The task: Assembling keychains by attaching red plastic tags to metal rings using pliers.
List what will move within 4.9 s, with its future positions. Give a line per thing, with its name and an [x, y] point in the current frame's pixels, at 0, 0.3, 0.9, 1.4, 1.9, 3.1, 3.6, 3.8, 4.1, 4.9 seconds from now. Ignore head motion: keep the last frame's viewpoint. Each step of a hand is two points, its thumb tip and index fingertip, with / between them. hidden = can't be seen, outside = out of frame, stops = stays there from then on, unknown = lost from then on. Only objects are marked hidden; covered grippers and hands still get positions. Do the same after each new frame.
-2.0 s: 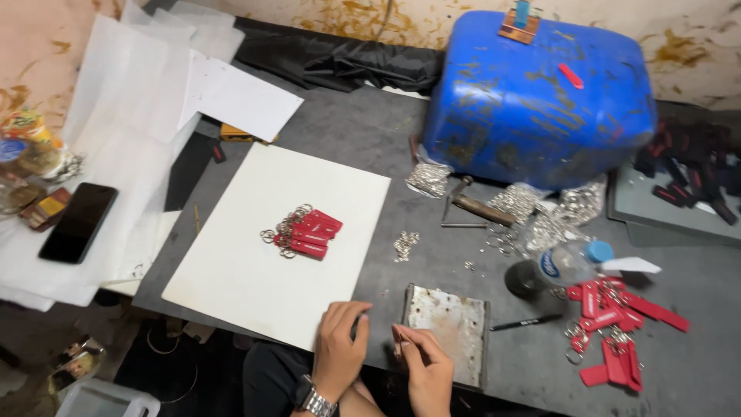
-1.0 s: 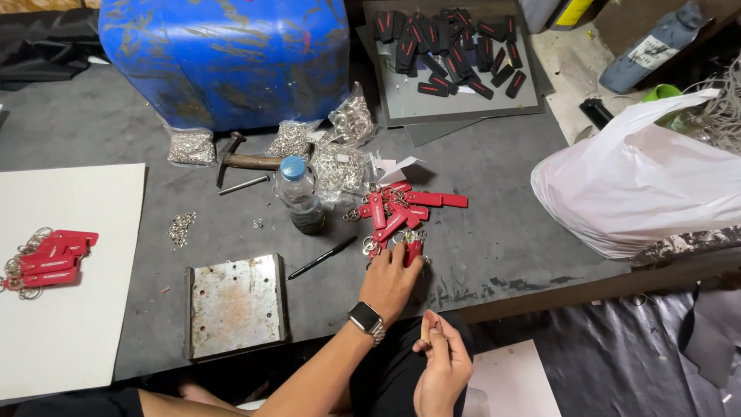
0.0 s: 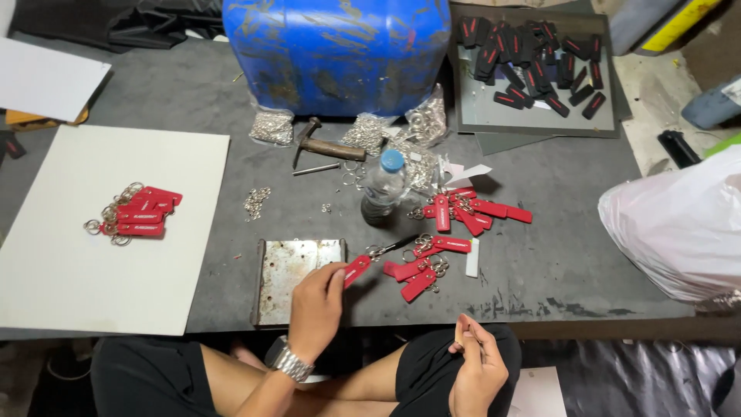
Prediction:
red tag keychain with metal ring: [357, 269] [292, 282] [281, 292] [287, 282] [291, 295] hidden hidden hidden hidden [287, 293]
white lighter: [472, 257] [472, 257] [472, 257] [472, 257] [475, 259] [167, 290] outside outside stops
small thin brown tool: [470, 334] [380, 323] [298, 289] [304, 291] [306, 282] hidden hidden hidden hidden [316, 339]
left hand: [340, 273]/[347, 268] [284, 296]/[286, 281] [272, 307]/[278, 293] [283, 298]/[292, 290] [291, 279]/[293, 279] unknown
right hand: [467, 332]/[465, 322] [384, 323]/[378, 311] [310, 294]/[294, 285] [298, 298]/[300, 268] [472, 269]/[489, 248] [145, 293]/[146, 280] outside outside [187, 295]/[181, 291] [328, 333]/[320, 325]

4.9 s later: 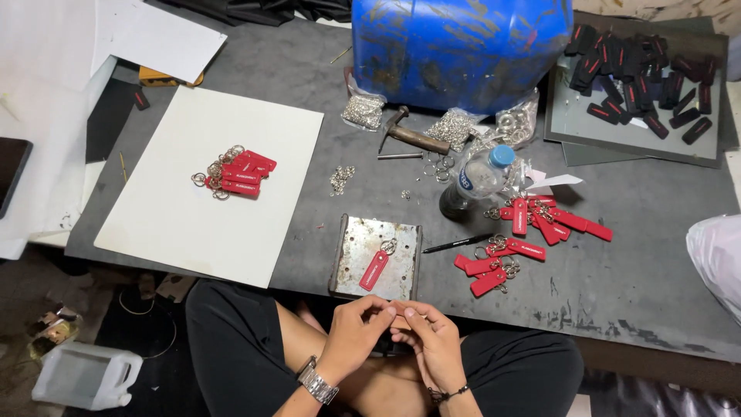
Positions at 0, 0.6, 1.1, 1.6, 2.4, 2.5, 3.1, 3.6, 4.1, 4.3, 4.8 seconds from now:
small thin brown tool: [396, 315] [370, 270] [381, 270] [392, 270] hidden hidden hidden [394, 257] hidden hidden hidden
left hand: [391, 308]/[393, 313] [366, 287]/[357, 284] [363, 285]/[352, 289] [368, 287]/[358, 273] [370, 285]/[359, 289] stops
right hand: [407, 312]/[398, 303] [376, 277]/[367, 270] [370, 277]/[366, 267] [403, 274]/[393, 259] [378, 285]/[373, 273] [385, 271]/[381, 260] [385, 263]/[382, 252] [393, 262]/[391, 254] [382, 290]/[379, 275] [390, 271]/[390, 261] [377, 281]/[376, 273]

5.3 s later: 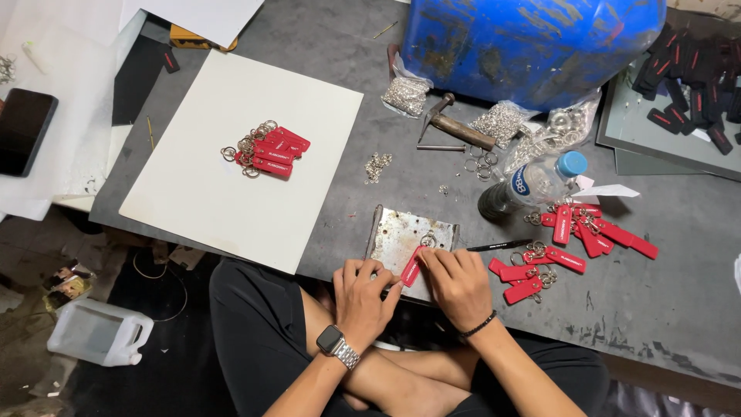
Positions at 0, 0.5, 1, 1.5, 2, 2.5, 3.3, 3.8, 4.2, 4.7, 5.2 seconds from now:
red tag keychain with metal ring: [413, 265] [414, 263] [417, 255] [417, 255] [417, 252] [412, 254] [411, 255] [414, 254] [413, 254] [417, 248] [413, 254]
small thin brown tool: hidden [442, 314] [458, 327] [439, 267] hidden hidden hidden hidden hidden hidden hidden
left hand: [400, 284]/[395, 284] [390, 265]/[391, 266] [413, 272]/[397, 247] [408, 271]/[399, 253] [402, 269]/[397, 261] [401, 268]/[397, 261] [396, 267]/[392, 266] stops
right hand: [418, 263]/[420, 256] [450, 318]/[437, 305] [461, 331]/[454, 316] [449, 272]/[438, 258] [423, 270]/[417, 259] [418, 261]/[412, 252] [419, 259]/[420, 249] [422, 268]/[419, 256] [433, 255]/[428, 247] [411, 262]/[404, 256] [427, 269]/[417, 255]

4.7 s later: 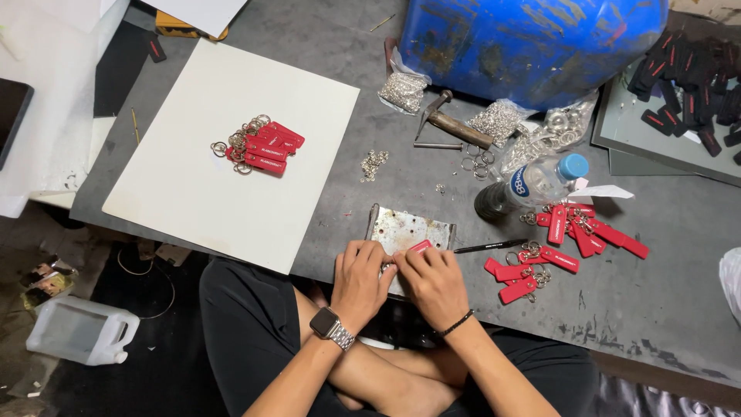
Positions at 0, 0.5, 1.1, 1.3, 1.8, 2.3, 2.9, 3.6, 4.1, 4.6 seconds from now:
red tag keychain with metal ring: [413, 249] [410, 255] [410, 259] [413, 269] [406, 264] [404, 266] [407, 262] [409, 260] [405, 263] [403, 267]
small thin brown tool: hidden hidden [454, 318] [457, 301] [434, 257] [422, 260] hidden hidden hidden hidden
left hand: [395, 269]/[387, 265] [396, 269]/[385, 267] [391, 272]/[389, 276] [396, 282]/[393, 273] [391, 279]/[390, 268] [391, 278]/[389, 271] [390, 276]/[388, 272] [388, 275]/[383, 272] [390, 276]/[377, 277] [389, 276]/[379, 278]
right hand: [407, 263]/[400, 257] [423, 270]/[414, 256] [456, 322]/[449, 308] [458, 307]/[457, 292] [431, 267]/[439, 252] [421, 269]/[421, 254] [421, 271]/[424, 254] [401, 274]/[401, 257] [399, 273]/[397, 261] [416, 269]/[414, 258]

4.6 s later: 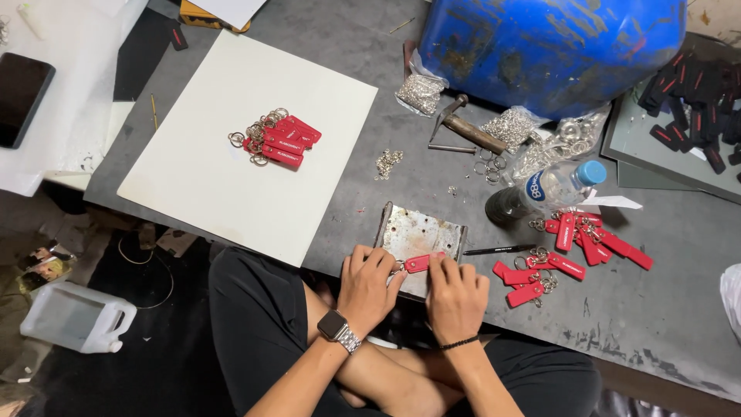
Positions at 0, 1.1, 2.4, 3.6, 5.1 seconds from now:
red tag keychain with metal ring: [418, 264] [424, 263] [450, 291] [433, 305] [418, 321]
small thin brown tool: hidden hidden [454, 309] [452, 296] [439, 302]
left hand: [404, 273]/[393, 274] [405, 274]/[395, 275] [428, 299]/[439, 307] [430, 312]/[442, 298] [413, 307]/[414, 325]
right hand: [431, 267]/[430, 256] [452, 262]/[447, 251] [463, 323]/[458, 304] [459, 304]/[452, 286] [446, 316]/[439, 300]

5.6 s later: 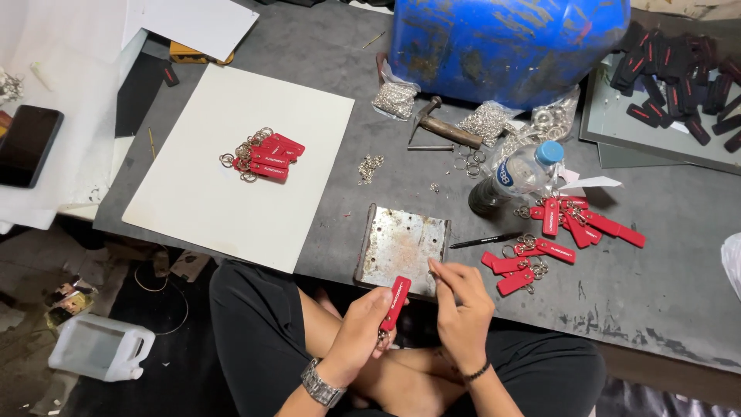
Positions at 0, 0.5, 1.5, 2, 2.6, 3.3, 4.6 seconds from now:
small thin brown tool: [434, 270] [415, 295] [425, 295] [392, 335] [406, 322] [422, 309] hidden
left hand: [390, 295]/[403, 307] [393, 305]/[402, 307] [395, 302]/[388, 290] [380, 282]/[388, 286] [392, 294]/[394, 308] [378, 278]/[380, 291] [406, 314]/[420, 306]
right hand: [441, 280]/[428, 265] [426, 302]/[410, 291] [431, 299]/[422, 287] [404, 337]/[394, 323] [400, 349]/[386, 324] [433, 317]/[423, 300] [413, 305]/[409, 289]

